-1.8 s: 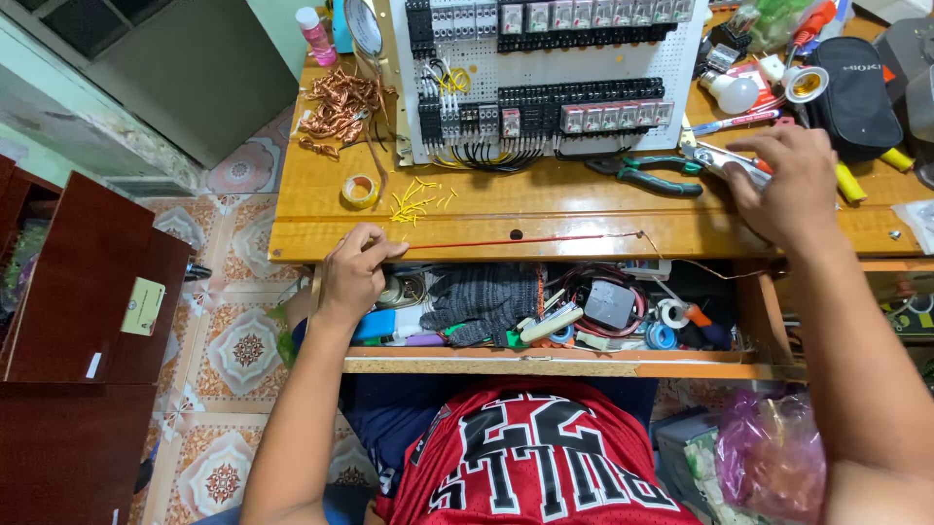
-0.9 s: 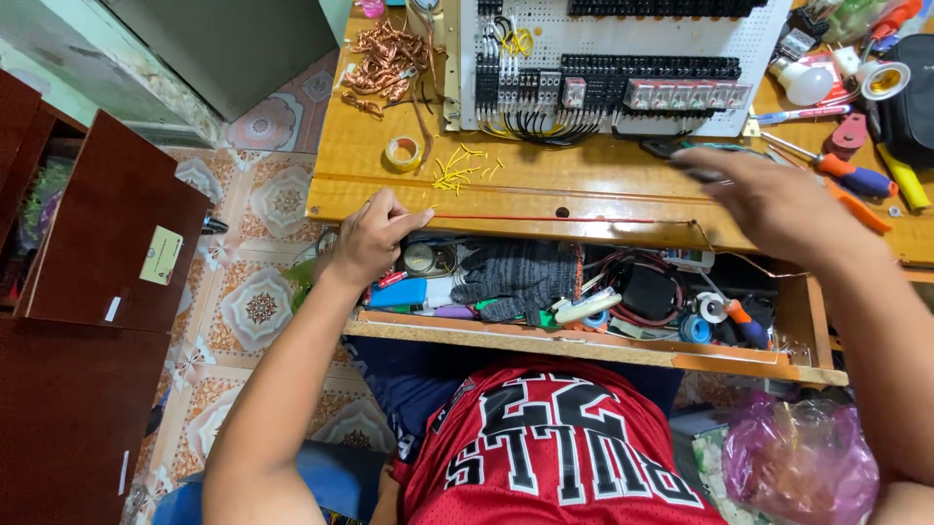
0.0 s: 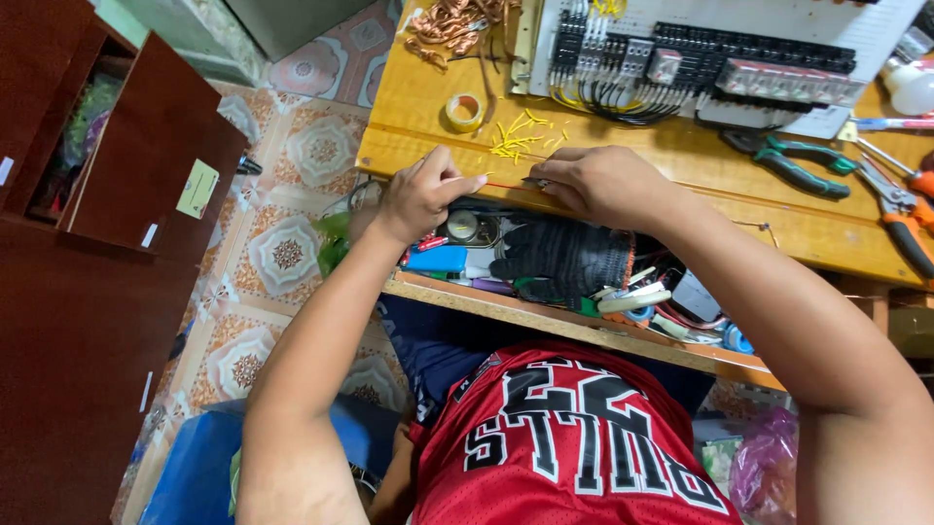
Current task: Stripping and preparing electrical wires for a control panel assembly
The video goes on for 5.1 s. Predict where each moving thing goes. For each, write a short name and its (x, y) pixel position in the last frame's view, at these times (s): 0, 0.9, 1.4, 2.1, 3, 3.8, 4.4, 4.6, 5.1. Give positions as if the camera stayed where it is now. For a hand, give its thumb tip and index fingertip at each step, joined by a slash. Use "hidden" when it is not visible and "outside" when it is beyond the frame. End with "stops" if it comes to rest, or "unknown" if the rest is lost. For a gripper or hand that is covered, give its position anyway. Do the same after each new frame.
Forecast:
red wire with bare copper end: (511, 187) (701, 217) (696, 216) (675, 210) (676, 210) (691, 214) (692, 214) (704, 214) (691, 213)
left hand: (461, 182)/(480, 186) (457, 180)/(474, 189) (455, 180)/(474, 189) (453, 177)/(476, 186) (454, 174)/(476, 184) (495, 175)/(486, 182) (486, 183)/(488, 193) (487, 175)/(486, 187) (492, 175)/(487, 184)
right hand: (548, 189)/(543, 180) (514, 192)/(507, 186) (516, 190)/(509, 187) (522, 195)/(509, 188) (535, 191)/(519, 184) (533, 195)/(524, 193) (535, 202)/(525, 198) (530, 196)/(523, 195) (536, 194)/(534, 198)

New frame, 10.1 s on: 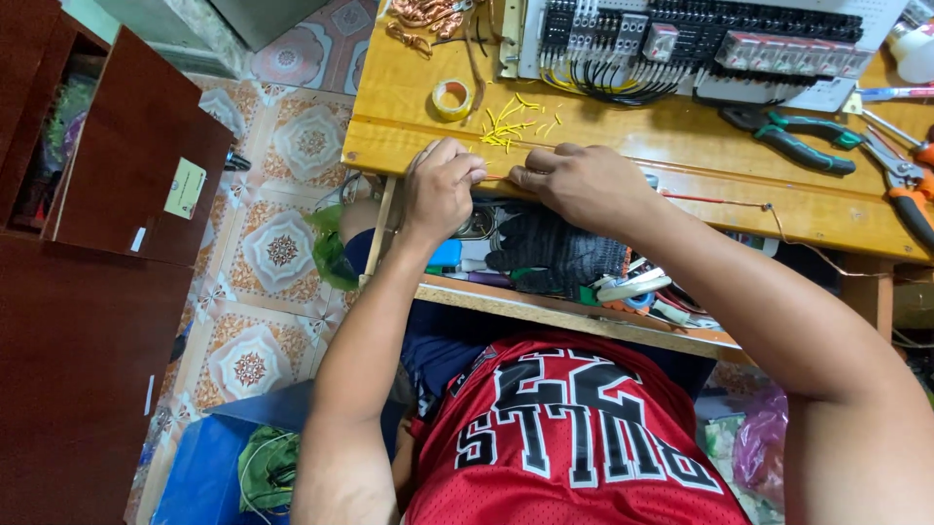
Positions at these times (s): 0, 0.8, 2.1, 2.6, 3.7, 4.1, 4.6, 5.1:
red wire with bare copper end: (679, 197) (691, 197) (699, 195) (699, 192) (702, 193) (696, 190) stops

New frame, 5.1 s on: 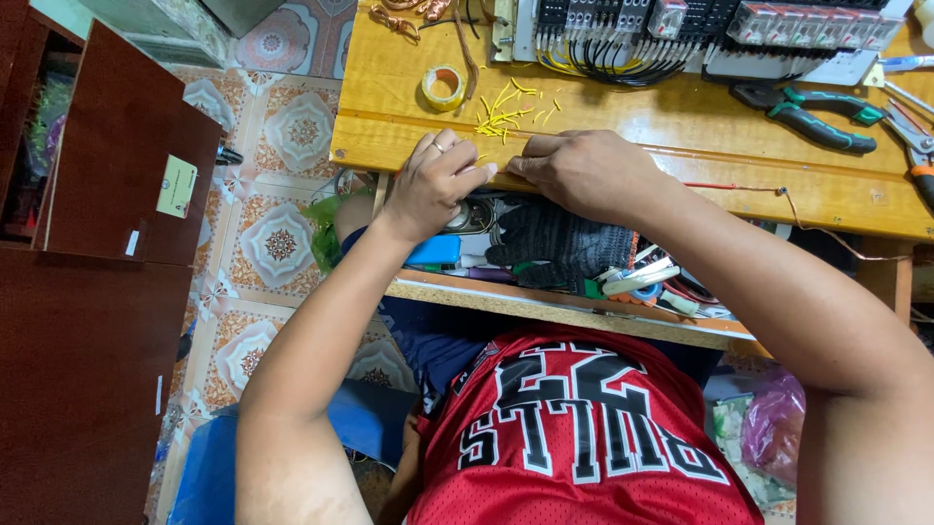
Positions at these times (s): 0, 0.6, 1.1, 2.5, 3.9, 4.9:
red wire with bare copper end: (700, 185) (705, 184) (585, 148) (685, 176) (551, 167) (676, 184)
silver utility knife: hidden hidden (638, 189) (877, 82) (919, 125) (919, 125)
black knife blade: hidden hidden (606, 133) (572, 154) (579, 164) (532, 169)
left hand: (489, 167)/(482, 178) (474, 164)/(484, 178) (503, 172)/(513, 165) (536, 138)/(531, 149) (511, 162)/(507, 165) (500, 161)/(500, 174)
right hand: (537, 180)/(534, 179) (534, 174)/(527, 172) (632, 172)/(602, 130) (910, 80)/outside (587, 165)/(585, 157) (543, 167)/(548, 166)

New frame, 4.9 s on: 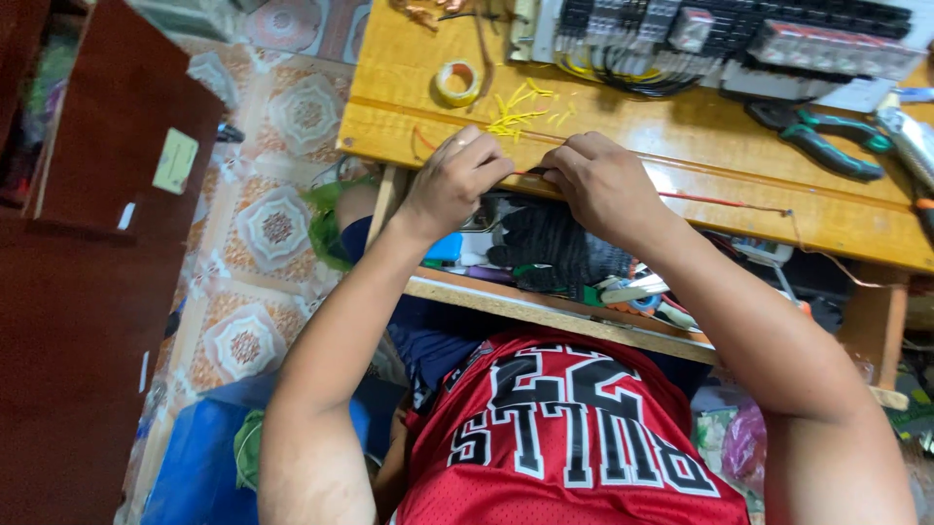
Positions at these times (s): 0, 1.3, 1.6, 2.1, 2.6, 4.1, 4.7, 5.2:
red wire with bare copper end: (679, 197) (690, 204) (689, 195) (669, 195) (662, 195) (653, 195) stops
black knife blade: (536, 172) (781, 162) (805, 166) (726, 191) (712, 196) (702, 198) stops
left hand: (504, 163)/(503, 175) (662, 210)/(654, 203) (647, 192)/(646, 189) (620, 182)/(628, 194) stops
right hand: (547, 171)/(552, 170) (797, 176)/(798, 159) (825, 185)/(826, 160) (758, 193)/(757, 187) (744, 196)/(745, 192) (736, 196)/(737, 192) stops

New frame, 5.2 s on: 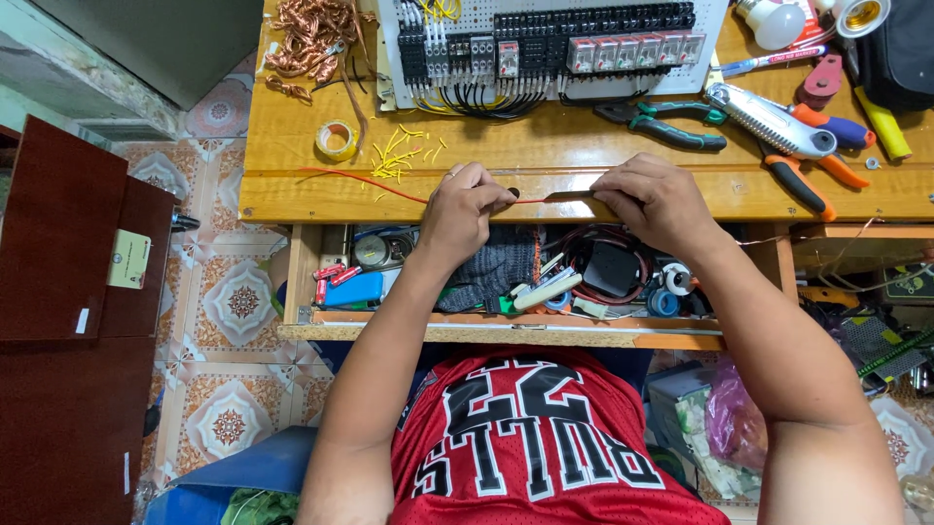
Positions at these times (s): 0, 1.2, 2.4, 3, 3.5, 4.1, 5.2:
red wire with bare copper end: (531, 201) (529, 202) (529, 202) (530, 202) (529, 203) (568, 198) (569, 202)
left hand: (505, 195)/(509, 206) (500, 196)/(508, 207) (506, 195)/(511, 205) (506, 194)/(511, 204) (503, 196)/(508, 201) (551, 196)/(549, 190) (546, 200)/(547, 194)

